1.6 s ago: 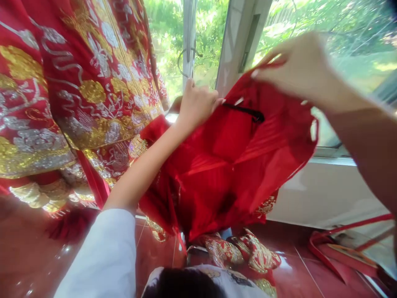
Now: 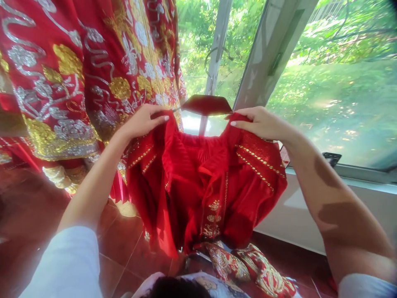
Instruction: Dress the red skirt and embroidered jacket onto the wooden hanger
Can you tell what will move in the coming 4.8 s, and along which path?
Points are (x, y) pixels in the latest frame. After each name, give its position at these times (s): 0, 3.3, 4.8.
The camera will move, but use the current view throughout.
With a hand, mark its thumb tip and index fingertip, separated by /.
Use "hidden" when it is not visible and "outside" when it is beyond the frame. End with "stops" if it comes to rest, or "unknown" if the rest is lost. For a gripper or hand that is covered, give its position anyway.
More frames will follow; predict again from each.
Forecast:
left hand: (169, 118)/(168, 120) (242, 116)/(248, 102) (167, 107)/(158, 121)
right hand: (231, 125)/(224, 124) (254, 169)/(254, 159) (228, 116)/(232, 124)

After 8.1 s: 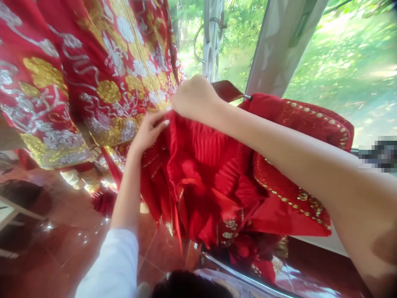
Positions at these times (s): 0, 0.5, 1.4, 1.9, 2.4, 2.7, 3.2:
red skirt with gold embroidery: (226, 174) (227, 173) (211, 162) (213, 164) (218, 160) (222, 157) (214, 155)
dark wooden hanger: (222, 89) (223, 88) (211, 95) stops
left hand: (170, 122)/(174, 112) (159, 108)/(166, 113) (193, 190)/(181, 183) (152, 191)/(146, 189) (220, 207)/(212, 199) (225, 196)/(223, 198) unknown

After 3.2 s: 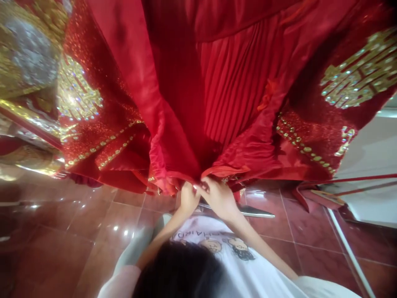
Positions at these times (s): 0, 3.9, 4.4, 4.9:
red skirt with gold embroidery: (205, 108) (211, 115) (204, 117) (197, 120)
right hand: (199, 185)/(202, 188) (213, 173)/(215, 171) unknown

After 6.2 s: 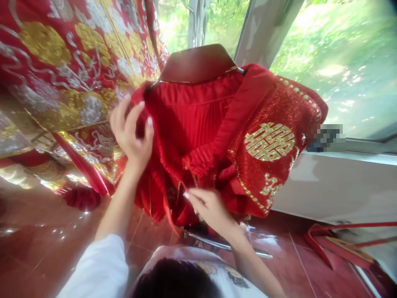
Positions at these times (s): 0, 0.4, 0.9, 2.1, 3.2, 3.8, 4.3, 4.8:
red skirt with gold embroidery: (208, 153) (204, 149) (199, 153) (196, 153) (189, 162) (194, 163) (191, 170) (189, 174)
left hand: (151, 115)/(145, 107) (188, 189)/(186, 190) (190, 201)/(193, 208) (149, 196)/(148, 195) (119, 153)/(113, 158) (177, 154)/(175, 145) (174, 144)/(176, 144) (154, 150)/(153, 152)
right hand: (189, 188)/(195, 202) (198, 183)/(200, 184) (185, 193)/(184, 197) (178, 199)/(177, 205) (253, 169)/(253, 171) (206, 145)/(203, 137) (218, 136)/(210, 138) (227, 161)/(218, 160)

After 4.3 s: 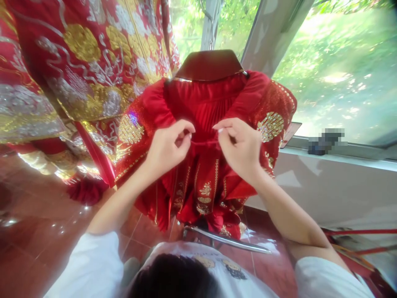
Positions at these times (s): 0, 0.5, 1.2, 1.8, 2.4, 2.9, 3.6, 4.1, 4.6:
red skirt with gold embroidery: (202, 157) (201, 160) (200, 157) (201, 156) (199, 153) (202, 154) (210, 156) (211, 153) (208, 153)
left hand: (185, 135)/(188, 136) (170, 138)/(169, 140) (208, 120)/(198, 126) (179, 127)/(180, 129) (192, 125)/(193, 123) (165, 111)/(165, 101) (152, 95)/(153, 93) (142, 84)/(130, 107) (142, 81)/(128, 104)
right hand: (226, 129)/(218, 131) (234, 151)/(225, 151) (210, 118)/(197, 112) (221, 122)/(221, 127) (211, 118)/(212, 120) (249, 106)/(244, 99) (280, 75)/(281, 90) (318, 89)/(327, 118) unknown

